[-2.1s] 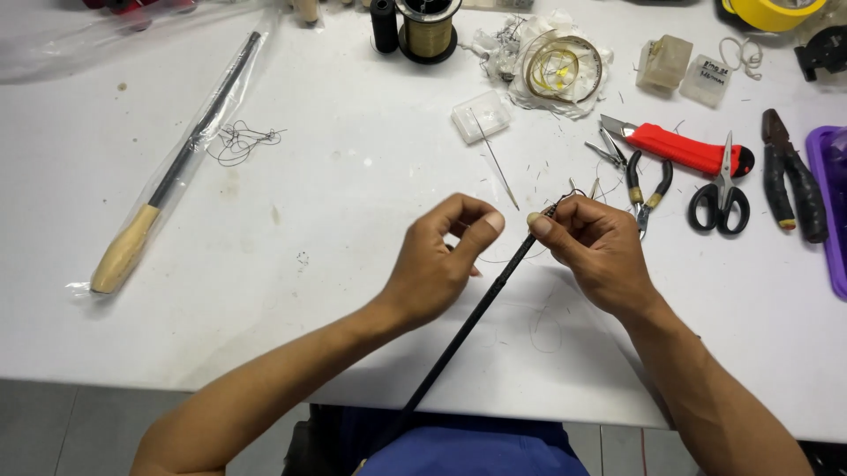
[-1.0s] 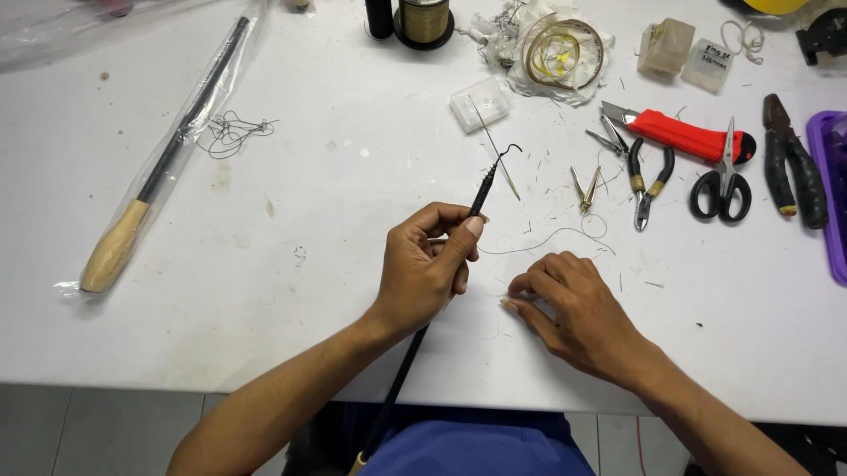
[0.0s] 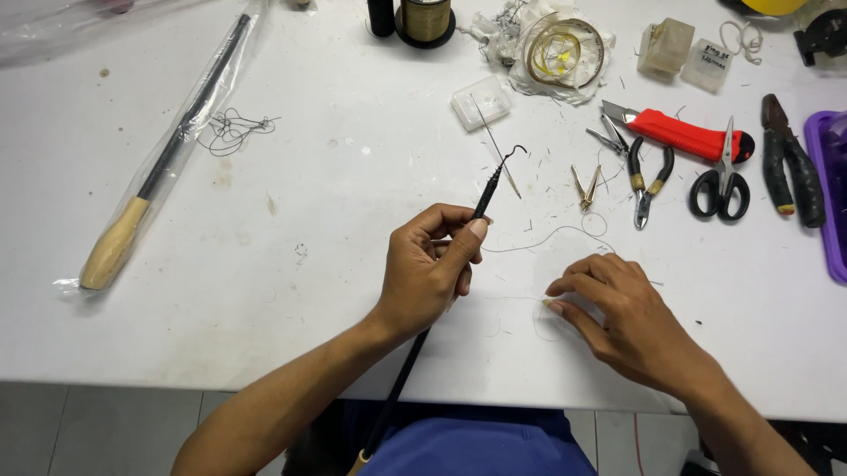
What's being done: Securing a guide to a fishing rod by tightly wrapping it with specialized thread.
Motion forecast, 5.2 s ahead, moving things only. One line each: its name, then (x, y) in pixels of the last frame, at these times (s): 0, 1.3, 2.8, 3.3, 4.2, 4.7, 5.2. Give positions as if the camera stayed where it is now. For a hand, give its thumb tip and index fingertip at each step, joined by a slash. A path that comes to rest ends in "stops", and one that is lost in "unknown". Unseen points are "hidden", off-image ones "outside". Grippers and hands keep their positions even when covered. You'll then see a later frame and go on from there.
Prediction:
black fishing rod with wooden handle: (416, 348) (418, 379) (487, 266) (482, 280) (489, 292) (505, 302) (505, 303)
thin pale wrapping thread: (527, 299) (561, 274) (550, 292) (528, 245) (551, 274) (566, 277) (563, 275)
left hand: (482, 227)/(483, 233) (508, 258)/(506, 250) (509, 262)/(494, 232) (511, 268)/(508, 239) (519, 274)/(517, 244) (536, 279)/(537, 264) (541, 280)/(539, 255)
right hand: (555, 308)/(552, 293) (588, 263)/(615, 240) (573, 285)/(588, 265) (569, 271)/(542, 243) (561, 262)/(559, 261) (585, 266)/(589, 264) (574, 271)/(584, 271)

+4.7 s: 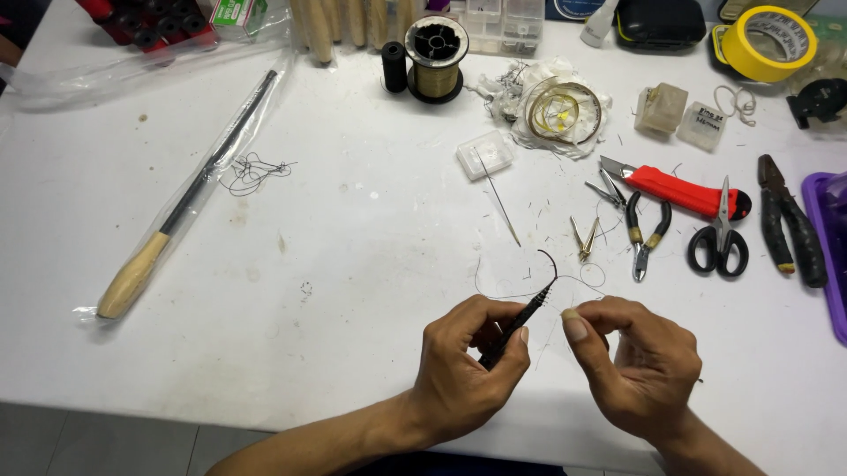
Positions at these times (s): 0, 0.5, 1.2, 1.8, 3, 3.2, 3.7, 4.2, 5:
black fishing rod with wooden handle: (492, 353) (492, 355) (492, 360) (489, 360) (488, 358) (488, 359) (483, 364) (478, 361) (456, 346)
thin pale wrapping thread: (555, 331) (551, 329) (549, 331) (549, 330) (548, 334) (541, 335) (530, 338) (522, 339) (534, 340)
left hand: (523, 332)/(525, 317) (528, 333)/(525, 309) (528, 333)/(533, 302) (526, 333)/(529, 301) (525, 342)/(530, 310) (526, 345)/(530, 313) (531, 354)/(521, 308) (520, 343)/(517, 302) (486, 321)/(488, 284)
right hand: (572, 321)/(576, 319) (562, 325)/(571, 326) (560, 323)/(566, 328) (560, 324)/(565, 330) (559, 322)/(563, 327) (546, 330)/(551, 333) (528, 354)/(529, 359) (510, 373)/(509, 374) (503, 220)/(518, 211)

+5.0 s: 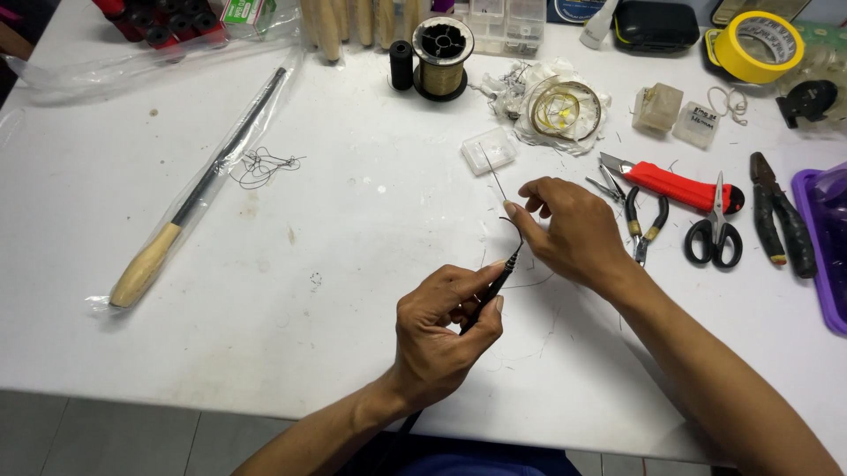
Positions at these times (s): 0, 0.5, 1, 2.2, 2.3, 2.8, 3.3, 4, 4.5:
long metal needle: (499, 185) (518, 173) (545, 165) (640, 279) (639, 313) (607, 325) (611, 326) (582, 210) (523, 185)
left hand: (498, 301)/(501, 264) (506, 306)/(512, 271) (514, 311)/(523, 275) (508, 301)/(514, 265) stops
right hand: (510, 210)/(524, 202) (523, 186)/(532, 191) (547, 167)/(553, 177) (648, 284)/(654, 288) (648, 314)/(658, 315) (614, 325)/(626, 328) (621, 325)/(632, 329) (591, 226)/(593, 237) (525, 194)/(535, 205)

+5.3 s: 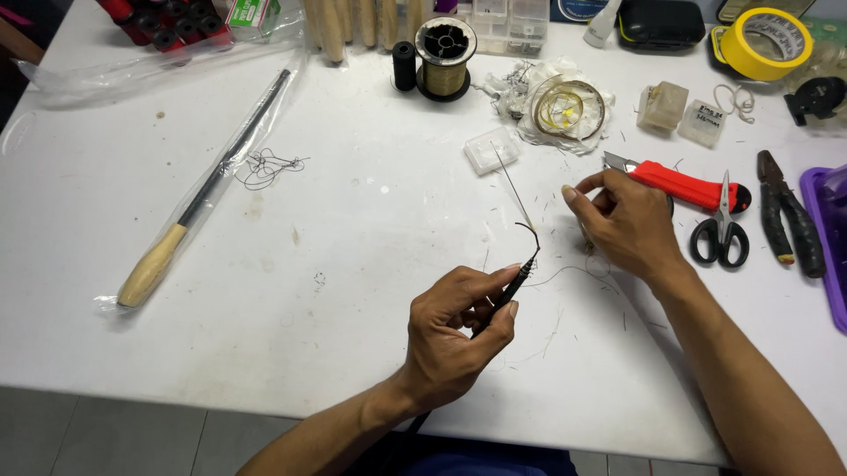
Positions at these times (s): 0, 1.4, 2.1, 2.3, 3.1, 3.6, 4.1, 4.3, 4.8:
black fishing rod with wooden handle: (478, 331) (344, 315) stops
thin pale wrapping thread: (556, 324) (563, 324) (567, 319) hidden hidden hidden hidden hidden (557, 277)
metal nail clipper: (586, 235) (592, 226) (606, 258) (591, 275) (587, 282) (584, 284) (583, 287) (584, 287) (598, 267)
left hand: (512, 305)/(516, 268) (518, 296)/(552, 277) (519, 300)/(544, 279) (525, 305)/(546, 281) (519, 302)/(555, 280) (518, 301)/(555, 280) (517, 300)/(553, 281) (518, 301)/(554, 280) (520, 302)/(551, 264)
right hand: (565, 193)/(579, 200) (588, 225)/(597, 234) (608, 274)/(627, 233) (596, 297)/(613, 244) (588, 307)/(609, 268) (587, 309)/(608, 274) (589, 310)/(611, 277) (591, 310)/(613, 280) (605, 292)/(638, 262)

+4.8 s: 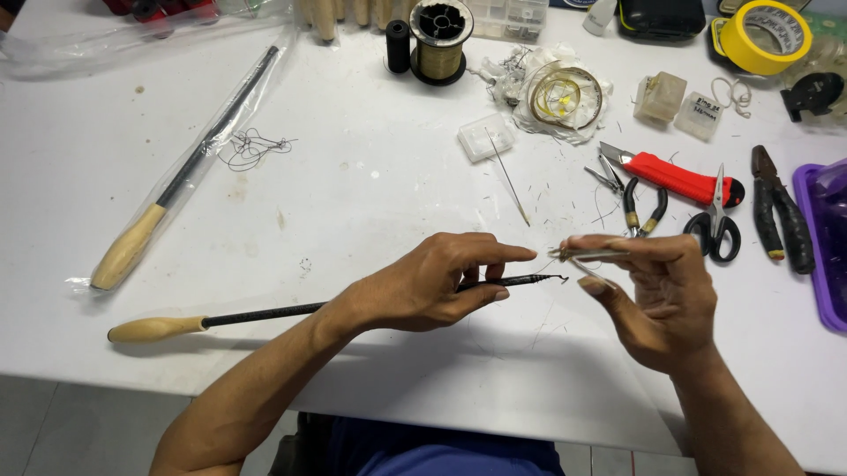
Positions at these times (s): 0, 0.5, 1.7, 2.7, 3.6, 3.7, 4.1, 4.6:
black fishing rod with wooden handle: (322, 307) (319, 310) (428, 394) (418, 398) (412, 393) stops
thin pale wrapping thread: (541, 268) hidden (562, 259) (572, 286) stops
metal nail clipper: (582, 258) (610, 220) (576, 193) stops
left hand: (503, 293)/(535, 255) (502, 278)/(499, 272) (537, 282)/(536, 273) (527, 303)/(533, 290) (521, 301)/(525, 276) (517, 299)/(523, 274) (507, 288)/(530, 274) (518, 299)/(525, 283)
right hand: (589, 284)/(623, 254) (601, 215)/(612, 223) (589, 266)/(567, 261) (609, 301)/(607, 291) (609, 291)/(603, 285) stops

